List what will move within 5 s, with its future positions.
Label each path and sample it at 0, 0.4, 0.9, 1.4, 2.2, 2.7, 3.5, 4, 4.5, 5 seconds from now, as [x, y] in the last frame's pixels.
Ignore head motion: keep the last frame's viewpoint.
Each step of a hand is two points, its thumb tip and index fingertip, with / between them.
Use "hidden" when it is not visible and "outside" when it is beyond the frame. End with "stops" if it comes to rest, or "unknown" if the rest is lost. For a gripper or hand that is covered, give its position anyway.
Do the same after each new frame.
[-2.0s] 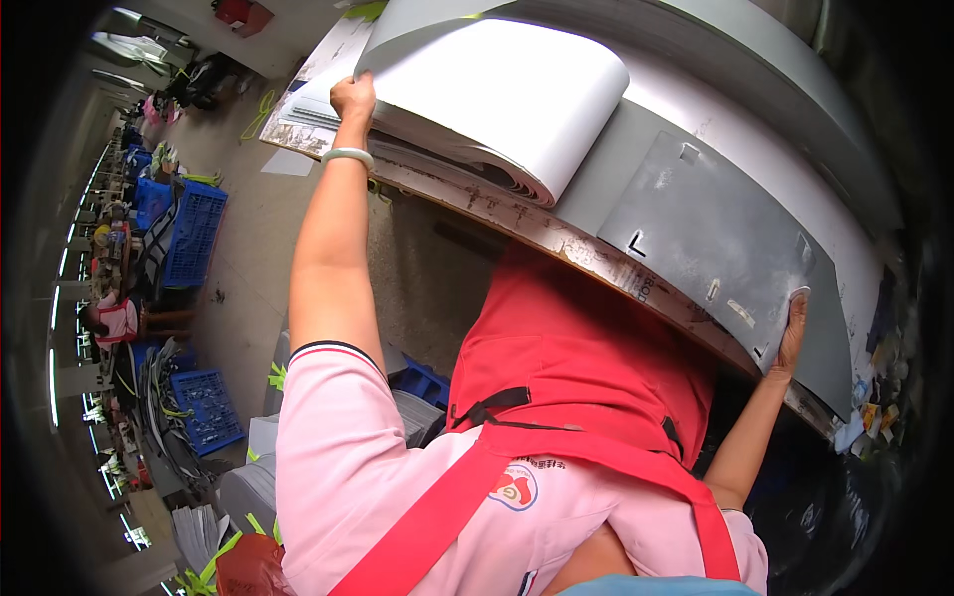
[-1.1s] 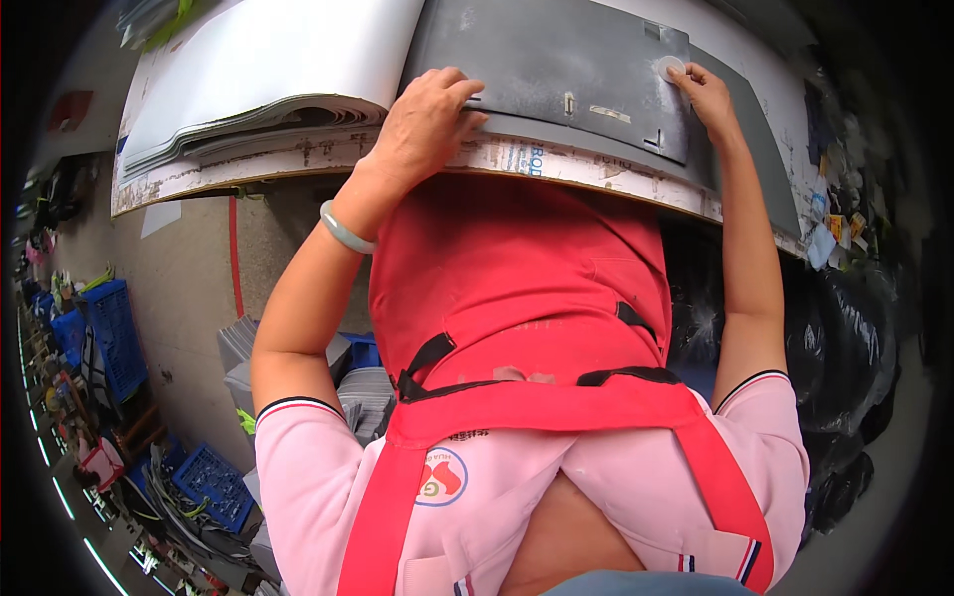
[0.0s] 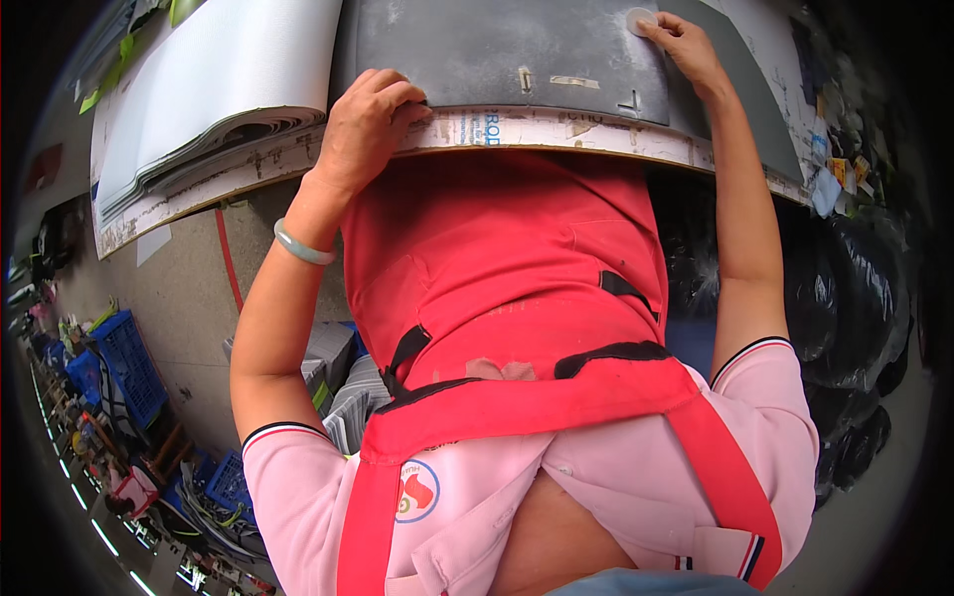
gray marking template with slots: [510, 48] [508, 50] [513, 47] [482, 37] [496, 33] stops
round white chalk: [641, 21] [636, 24] [643, 25] [651, 47] [649, 101] [648, 8] outside outside outside outside
left hand: [421, 107]/[416, 97] [415, 110]/[412, 100] [439, 100]/[431, 90] [543, 59]/[539, 51] [551, 54]/[553, 33] [545, 58]/[554, 37] [544, 57]/[551, 37] [554, 59]/[558, 39] stops
right hand: [640, 25]/[643, 30] [636, 28]/[641, 30] [639, 26]/[646, 33] [649, 45]/[647, 53] [646, 99]/[650, 94] [643, 16]/[646, 16] outside outside outside outside

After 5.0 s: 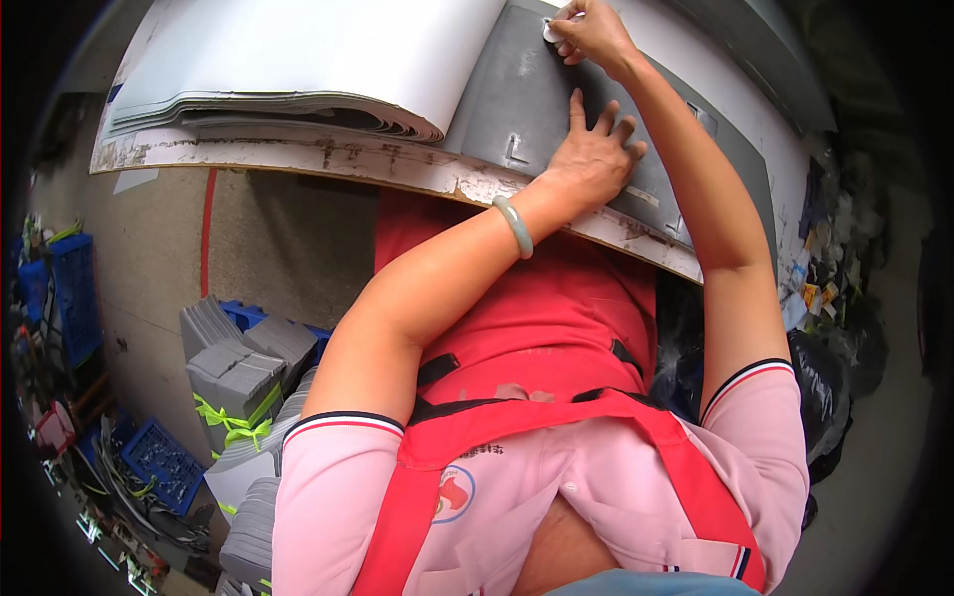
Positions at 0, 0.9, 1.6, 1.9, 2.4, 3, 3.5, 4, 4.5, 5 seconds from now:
gray marking template with slots: [589, 112] [589, 112] [589, 112] [599, 118] [636, 85] [621, 91] [642, 96] [648, 115] [663, 142] [637, 145]
round white chalk: [552, 30] [519, 140] [709, 154] [715, 143] [724, 137] [714, 131] [726, 140] [758, 173] [748, 203] [737, 185]
large gray sheet with white back: [748, 171] [748, 171] [748, 171] [748, 171] [748, 171] [748, 171] [561, 142] [796, 220] [548, 25] [326, 22]
left hand: [632, 161]/[639, 142] [628, 168]/[642, 138] [631, 154]/[636, 135] [625, 149]/[636, 133] [579, 187]/[592, 167] [570, 177]/[581, 172] [619, 195]/[642, 193] [722, 190]/[726, 181] outside [185, 80]/[169, 96]
right hand: [550, 21]/[556, 29] [520, 144]/[524, 128] [704, 143]/[704, 145] [715, 143]/[710, 143] [725, 137]/[716, 135] [717, 137]/[707, 133] [728, 141]/[715, 135] [763, 178]/[755, 169] [750, 202]/[731, 180] [739, 183]/[727, 166]

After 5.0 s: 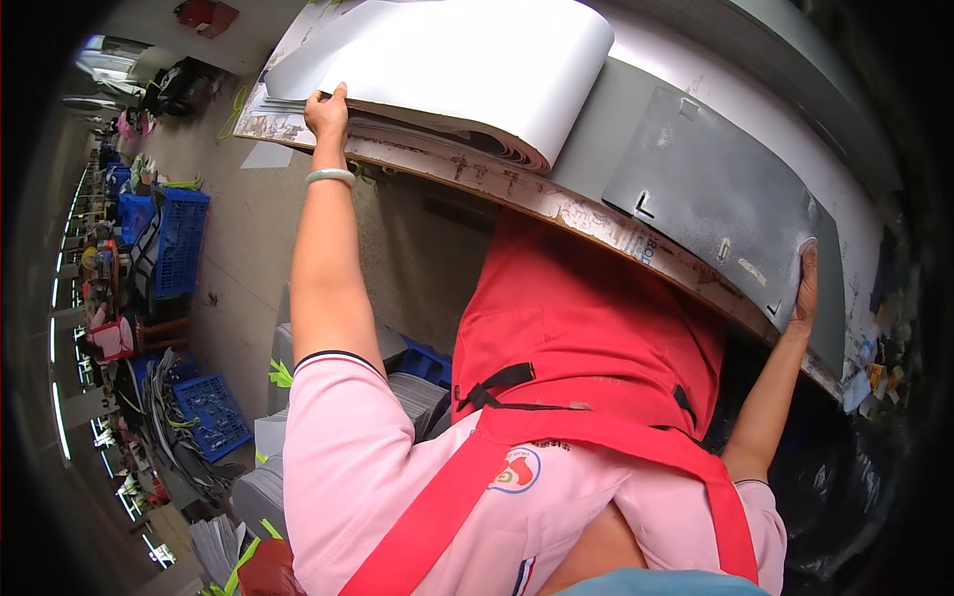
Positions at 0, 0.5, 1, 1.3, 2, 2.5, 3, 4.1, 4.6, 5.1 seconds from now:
gray marking template with slots: [715, 201] [691, 173] [676, 188] [678, 187] [676, 185] [680, 179] stops
round white chalk: [808, 246] [787, 201] [773, 201] [773, 203] [767, 200] [777, 208] [762, 246] [762, 257] [771, 162] [771, 162]
left hand: [340, 87]/[324, 96] [607, 171]/[612, 158] [603, 205]/[601, 192] [604, 204]/[601, 194] [602, 203]/[599, 194] [656, 216]/[651, 201] [699, 206]/[708, 194] stops
right hand: [809, 243]/[800, 227] [786, 197]/[783, 207] [774, 202]/[772, 211] [774, 204]/[772, 210] [771, 204]/[771, 211] [774, 205]/[774, 210] [768, 245]/[763, 245] [761, 256]/[761, 252] [769, 161]/[773, 162] [778, 163]/[777, 160]

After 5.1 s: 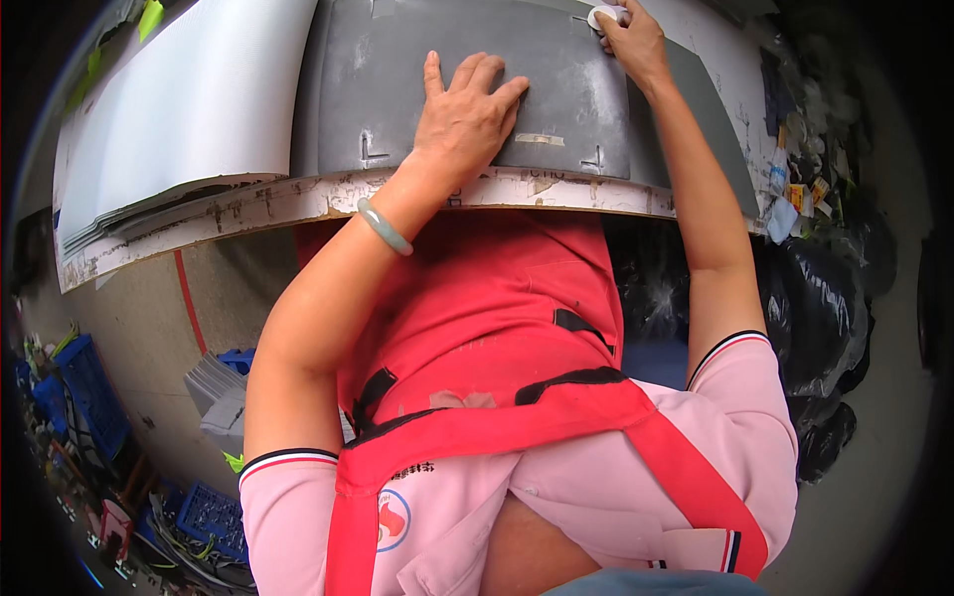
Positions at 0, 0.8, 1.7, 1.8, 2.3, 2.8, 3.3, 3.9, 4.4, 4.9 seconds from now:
gray marking template with slots: [474, 83] [474, 83] [474, 83] [474, 83] [474, 83] [474, 83] [474, 83] [480, 75] [493, 43] [489, 45]
round white chalk: [602, 18] outside [408, 5] [399, 44] [395, 148] [384, 136] [621, 64] [630, 66] [623, 48] [620, 49]
left hand: [518, 101]/[528, 80] [529, 105]/[535, 81] [530, 103]/[529, 84] [529, 103]/[528, 86] [531, 112]/[532, 77] [532, 104]/[539, 73] [531, 95]/[534, 74] [534, 111]/[549, 89] [455, 153]/[464, 132] [432, 146]/[461, 131]
right hand: [612, 16]/[610, 14] outside [406, 1]/outside [398, 35]/[400, 34] [388, 130]/[394, 126] [378, 138]/[392, 124] [607, 53]/[613, 53] [630, 66]/[621, 65] [626, 52]/[618, 55] [625, 51]/[618, 55]

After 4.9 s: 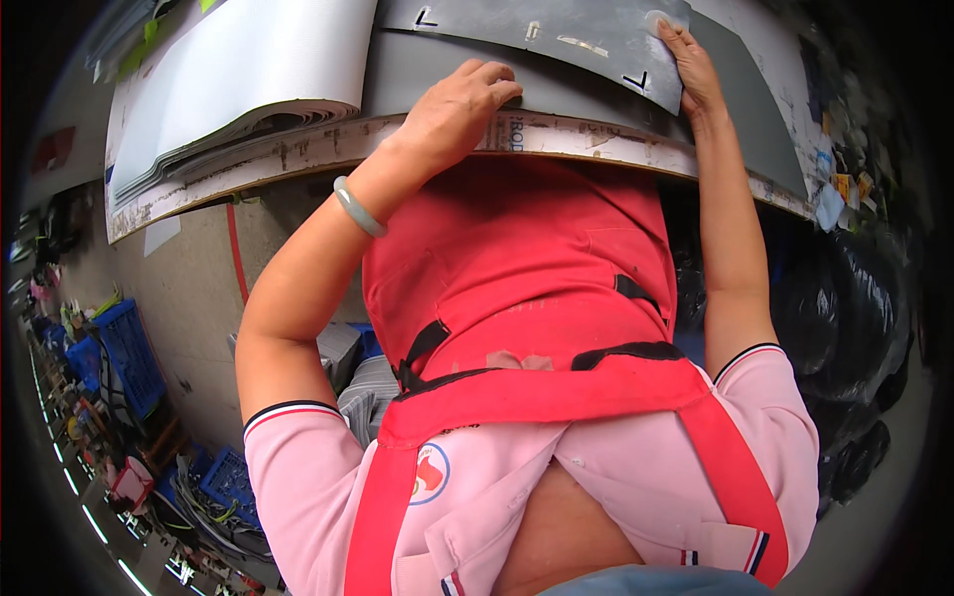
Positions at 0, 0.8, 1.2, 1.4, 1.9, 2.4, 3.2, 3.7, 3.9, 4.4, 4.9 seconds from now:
gray marking template with slots: [537, 19] [544, 19] [640, 4] outside outside [559, 37] [536, 58] [530, 63] [531, 62] [531, 59] [520, 58]
round white chalk: [657, 24] [661, 21] [768, 52] [782, 62] [746, 43] [688, 40] [655, 39] stops
large gray sheet with white back: [410, 72] [424, 72] [525, 64] [454, 36] [265, 30] [255, 64] stops
left hand: [489, 102]/[515, 90] [531, 95]/[539, 82] [698, 101]/[700, 86] outside [153, 123]/[152, 130] [159, 115]/[138, 127] [455, 115]/[449, 101] [449, 114]/[440, 103] [447, 113]/[439, 102] [442, 115]/[434, 105] [470, 110]/[455, 98]
right hand: [662, 25]/[657, 30] [663, 23]/[653, 16] [761, 47]/[746, 37] [781, 61]/[761, 41] [758, 53]/[729, 31] [695, 42]/[684, 43] [655, 38]/[657, 47] stops

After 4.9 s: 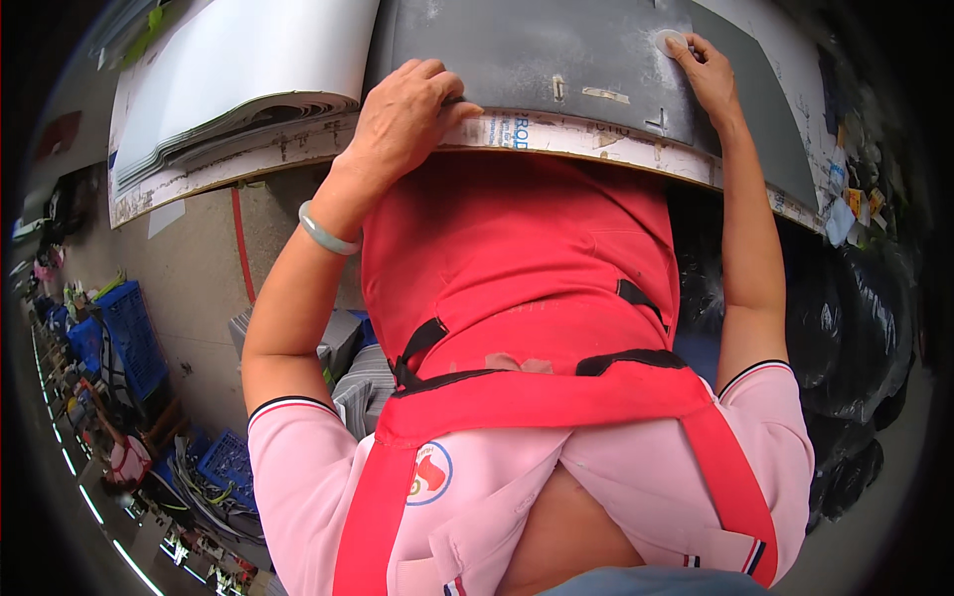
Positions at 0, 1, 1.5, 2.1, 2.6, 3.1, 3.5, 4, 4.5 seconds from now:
round white chalk: [674, 43] [671, 124] [684, 123] [683, 29] outside [664, 4] outside outside outside
left hand: [483, 103]/[468, 89] [606, 66]/[611, 43] [602, 68]/[603, 46] [592, 71]/[602, 48] [597, 72]/[605, 50] [595, 70]/[603, 49] [602, 72]/[606, 51] stops
right hand: [677, 46]/[679, 47] [672, 125]/[670, 120] [681, 116]/[683, 114] [677, 28]/[677, 31] outside outside outside outside outside

